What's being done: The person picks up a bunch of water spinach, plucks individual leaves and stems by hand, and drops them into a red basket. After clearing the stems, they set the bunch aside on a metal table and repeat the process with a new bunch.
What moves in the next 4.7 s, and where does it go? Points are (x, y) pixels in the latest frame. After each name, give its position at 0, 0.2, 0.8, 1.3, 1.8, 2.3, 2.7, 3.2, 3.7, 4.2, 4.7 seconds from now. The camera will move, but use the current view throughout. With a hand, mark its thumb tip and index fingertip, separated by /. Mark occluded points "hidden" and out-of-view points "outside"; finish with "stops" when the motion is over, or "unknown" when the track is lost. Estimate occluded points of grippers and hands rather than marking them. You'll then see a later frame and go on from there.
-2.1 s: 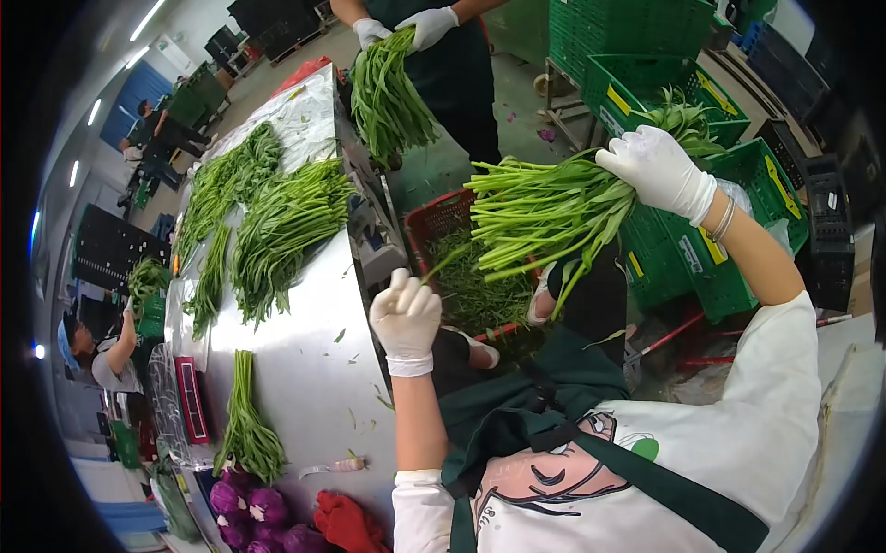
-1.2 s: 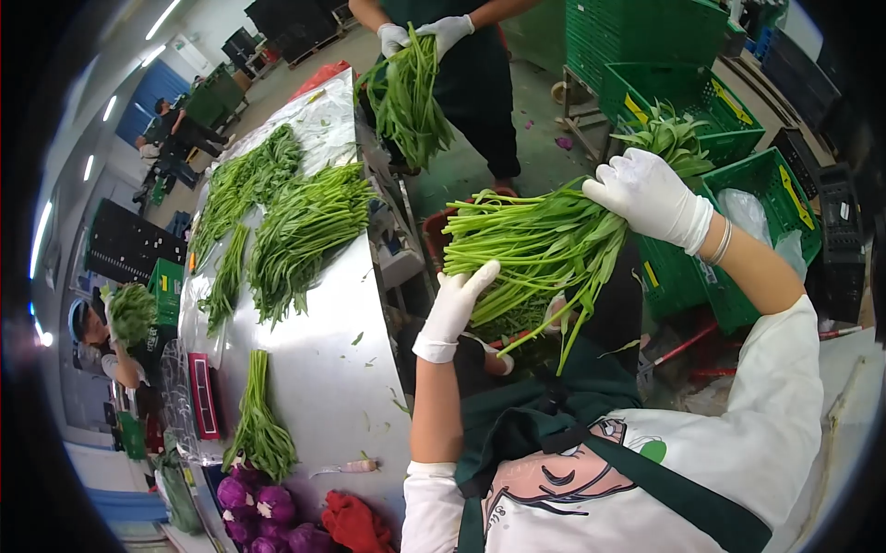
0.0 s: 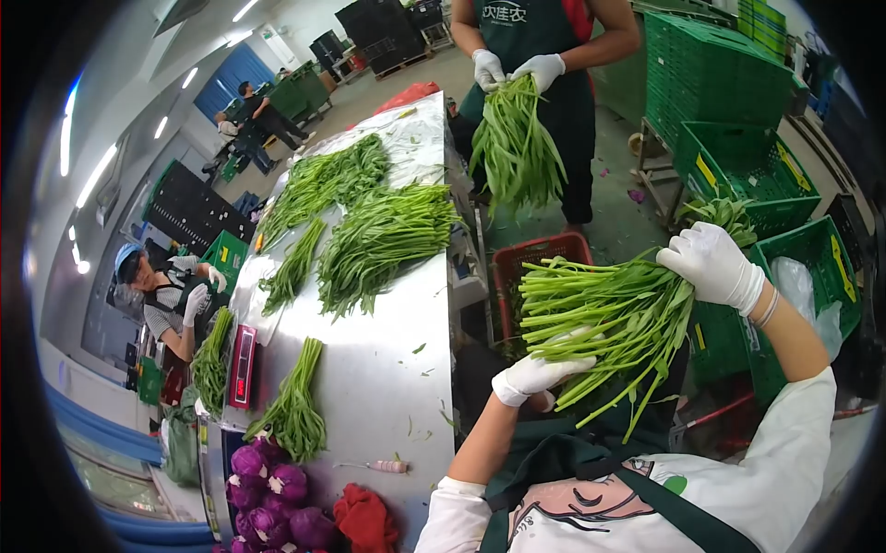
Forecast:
bunch of water spinach: (634, 304) (636, 298) (649, 273) (634, 284) (633, 289) (621, 297) (627, 305) (636, 311) (631, 302) (625, 308) (632, 314)
left hand: (587, 363)/(599, 337) (550, 344)/(566, 336) (539, 307)/(544, 301) (571, 299)/(568, 295) (598, 308)/(583, 314) (576, 304)/(571, 315) (538, 312)/(536, 318) (517, 309)/(519, 318) (536, 304)/(540, 288) (553, 321)/(558, 301) (583, 315)/(585, 308)
right hand: (684, 270)/(676, 263) (689, 264)/(683, 251) (701, 252)/(697, 237) (685, 252)/(679, 247) (658, 266)/(659, 264) (648, 277)/(650, 276) (662, 283)/(660, 279) (675, 290)/(670, 287) (683, 277)/(676, 272) stops

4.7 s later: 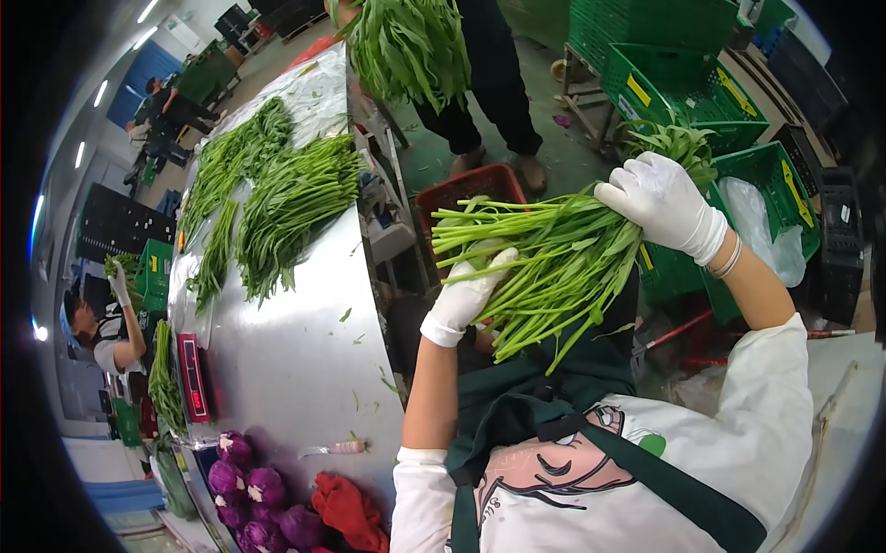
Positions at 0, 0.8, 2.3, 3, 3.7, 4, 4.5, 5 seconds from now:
bunch of water spinach: (570, 246) (593, 215) (586, 251) (602, 268) (599, 263) (601, 263) (605, 259) (619, 260)
left hand: (512, 253)/(514, 244) (434, 243)/(422, 233) (455, 273)/(480, 242) (398, 282)/(412, 276) (496, 250)/(509, 245) (475, 241)/(495, 260) (433, 229)/(431, 208) (520, 254)/(523, 245)
right hand: (625, 199)/(621, 196) (663, 177)/(655, 169) (645, 200)/(629, 187) (660, 215)/(646, 202) stops

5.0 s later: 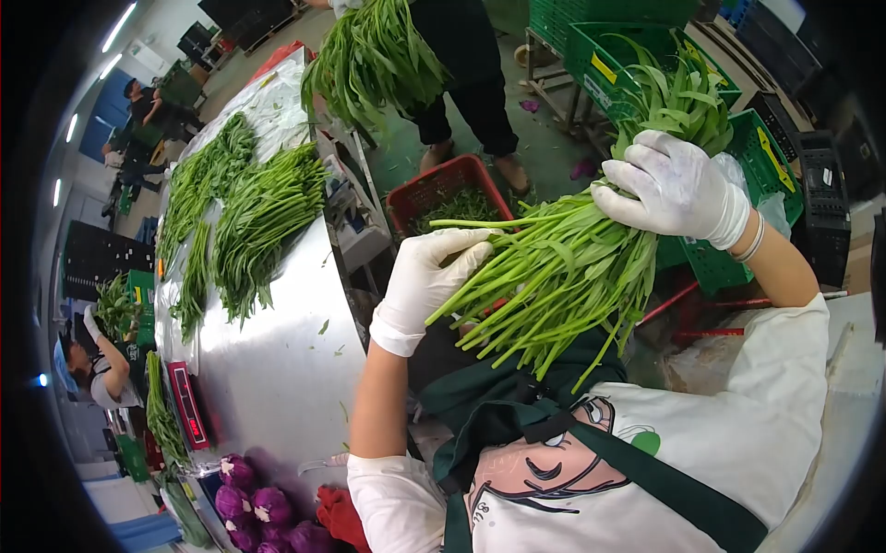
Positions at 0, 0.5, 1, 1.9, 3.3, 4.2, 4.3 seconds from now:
bunch of water spinach: (588, 249) (599, 255) (595, 254) (582, 227) (425, 293) (431, 283) (447, 266)
left hand: (484, 252)/(487, 241) (504, 301)/(508, 293) (434, 278)/(434, 277) (439, 254)/(462, 239) (407, 298)/(424, 275) (366, 299)/(390, 271) (353, 314)/(370, 299)
right hand: (626, 194)/(608, 186) (628, 197)/(609, 191) (643, 192)/(627, 185) (640, 166)/(620, 150) (457, 249)/(433, 234) (462, 213)/(433, 206) (482, 195)/(456, 188)

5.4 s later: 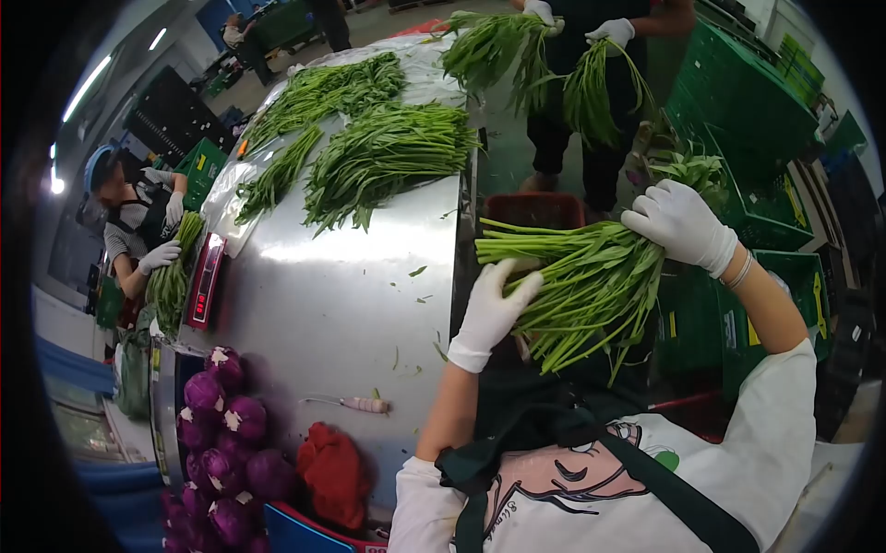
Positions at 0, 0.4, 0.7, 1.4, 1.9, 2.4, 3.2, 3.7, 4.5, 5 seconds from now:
bunch of water spinach: (602, 265) (599, 279) (598, 277) (599, 233) (609, 241) (620, 243) (639, 253) (633, 248) (631, 234) (637, 244)
left hand: (535, 276)/(531, 266) (516, 267)/(523, 269) (480, 264)/(492, 274) (467, 267)/(474, 292) (537, 275)/(542, 266) (566, 285)/(571, 268) (565, 297)/(573, 264) (528, 263)/(527, 259) (538, 277)/(538, 251) (503, 271)/(514, 283)
right hand: (647, 227)/(641, 220) (638, 230)/(634, 225) (645, 232)/(640, 225) (653, 202)/(640, 190) (667, 214)/(647, 200) (668, 222)/(644, 207) (687, 249)/(667, 236) (689, 248)/(666, 232) (694, 244)/(669, 217) (696, 251)/(674, 225)

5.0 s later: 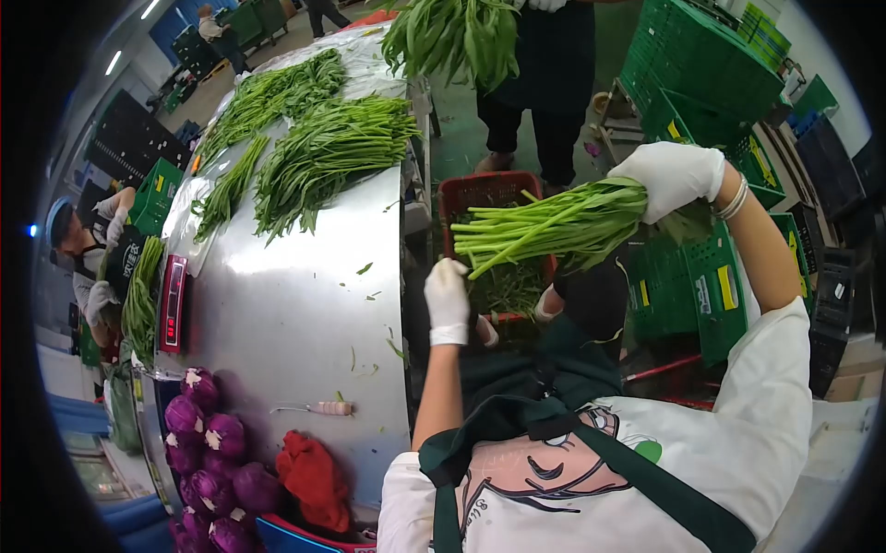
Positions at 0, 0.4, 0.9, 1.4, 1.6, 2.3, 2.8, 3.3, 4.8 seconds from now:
bunch of water spinach: (581, 218) (583, 222) (588, 228) (597, 222) (593, 222) (597, 229) (584, 239) (582, 236) (597, 233)
left hand: (446, 260)/(461, 270) (488, 265)/(463, 240) (489, 279)/(493, 261) (456, 289)/(456, 280) (480, 282)/(488, 278) (485, 271)/(483, 267) (465, 242)/(495, 211) (470, 258)/(464, 218) (467, 222)/(466, 203)
right hand: (648, 220)/(621, 195) (647, 227)/(617, 204) (650, 235)/(631, 209) (657, 227)/(637, 206) (651, 227)/(630, 204) (659, 229)/(643, 206) (651, 268)/(625, 255) (647, 266)/(610, 250) (663, 262)/(630, 243)

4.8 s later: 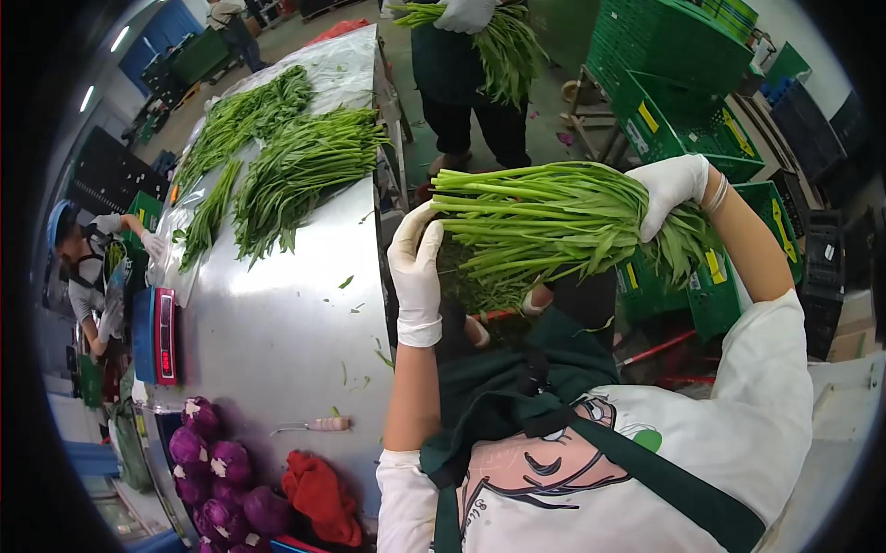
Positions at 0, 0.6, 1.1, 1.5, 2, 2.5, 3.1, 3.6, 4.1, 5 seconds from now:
bunch of water spinach: (570, 221) (578, 223) (573, 226) (590, 214) (589, 198) (591, 199) (579, 195) (580, 199) (585, 202) (604, 183)
left hand: (438, 225)/(436, 206) (411, 221)/(415, 213) (435, 210)/(435, 210) (357, 234)/(358, 238) (494, 237)/(484, 217) (428, 238)/(427, 232) (452, 239)/(469, 231) (500, 232)/(497, 229) (546, 250)/(538, 229) (490, 256)/(486, 244)
right hand: (642, 243)/(606, 228) (644, 246)/(610, 234) (644, 250)/(613, 239) (662, 241)/(628, 222) (652, 233)/(614, 210) (657, 230)/(611, 203) (651, 227)/(602, 199) (650, 233)/(601, 201) (649, 238)/(605, 211) (676, 224)/(627, 186)

